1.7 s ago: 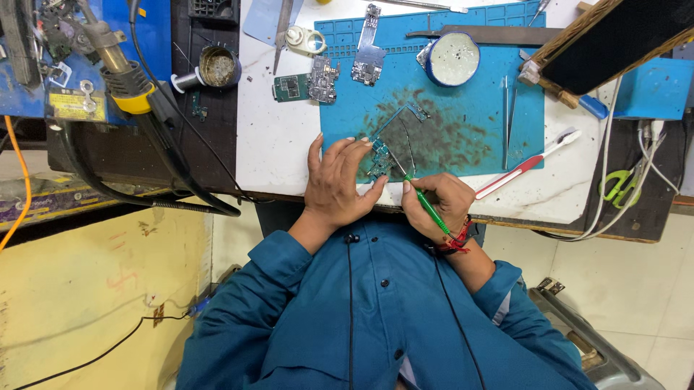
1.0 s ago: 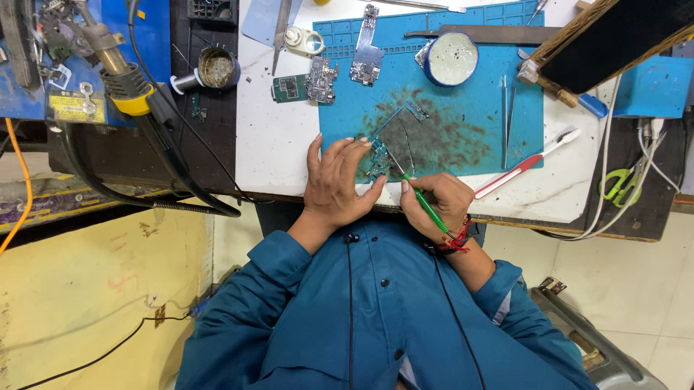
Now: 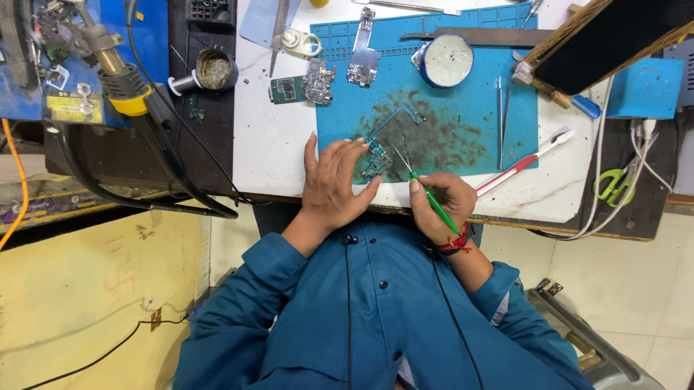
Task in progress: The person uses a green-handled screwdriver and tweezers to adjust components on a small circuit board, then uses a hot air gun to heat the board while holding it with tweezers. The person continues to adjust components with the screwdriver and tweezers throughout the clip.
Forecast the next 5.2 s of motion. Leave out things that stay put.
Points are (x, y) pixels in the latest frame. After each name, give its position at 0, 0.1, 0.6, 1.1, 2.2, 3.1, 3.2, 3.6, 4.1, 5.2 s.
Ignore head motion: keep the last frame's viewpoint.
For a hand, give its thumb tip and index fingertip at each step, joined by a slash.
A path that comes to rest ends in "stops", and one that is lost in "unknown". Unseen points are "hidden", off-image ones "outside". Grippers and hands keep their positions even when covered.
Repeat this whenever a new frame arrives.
green-handled screwdriver: (424, 188) (431, 187) (423, 190) (411, 190) stops
left hand: (378, 178)/(364, 145) (373, 178)/(364, 140) (359, 155)/(367, 133) (371, 172)/(367, 160) stops
right hand: (416, 182)/(423, 177) (424, 179)/(432, 174) (414, 184)/(421, 180) (400, 185)/(409, 182) stops

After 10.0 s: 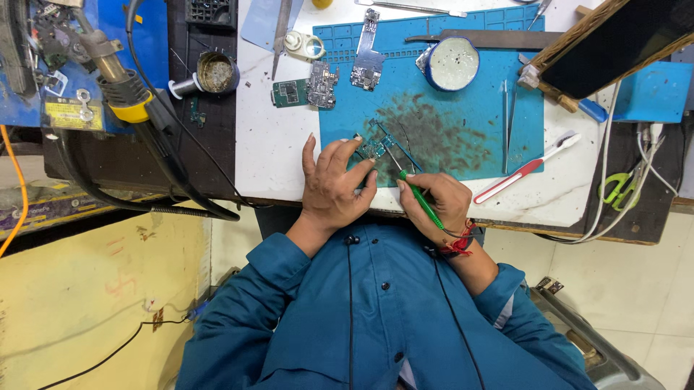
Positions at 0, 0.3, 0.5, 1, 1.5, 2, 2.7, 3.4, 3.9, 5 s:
left hand: (374, 176)/(370, 164) (374, 175)/(370, 163) (375, 175)/(370, 163) (374, 174)/(370, 164) (375, 176)/(371, 164) (375, 176)/(371, 165) (370, 150)/(387, 115) (367, 153)/(368, 142) stops

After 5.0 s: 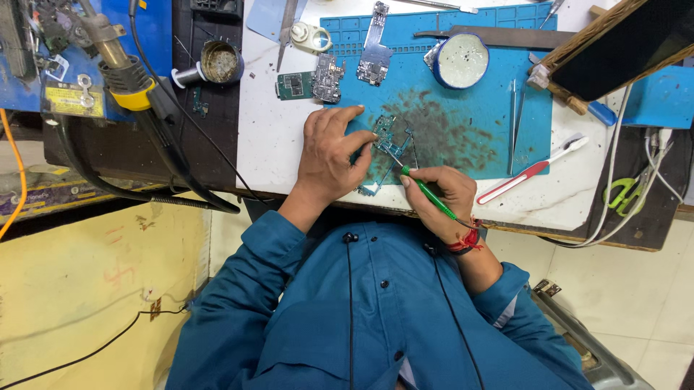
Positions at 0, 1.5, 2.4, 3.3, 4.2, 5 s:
green-handled screwdriver: (416, 181) (418, 181) (416, 182) (439, 179) (421, 179) (421, 179)
small teal circuit board with long thin arm: (389, 140) (389, 140) (389, 139) (384, 141) (378, 149) (379, 149)
left hand: (367, 149)/(370, 140) (367, 149)/(370, 140) (367, 150)/(372, 140) (396, 175)/(369, 122) (379, 172)/(376, 129) (380, 172)/(373, 129)
right hand: (407, 178)/(412, 172) (407, 176)/(414, 170) (406, 179)/(412, 174) (431, 174)/(441, 169) (411, 173)/(416, 167) (412, 173)/(417, 168)

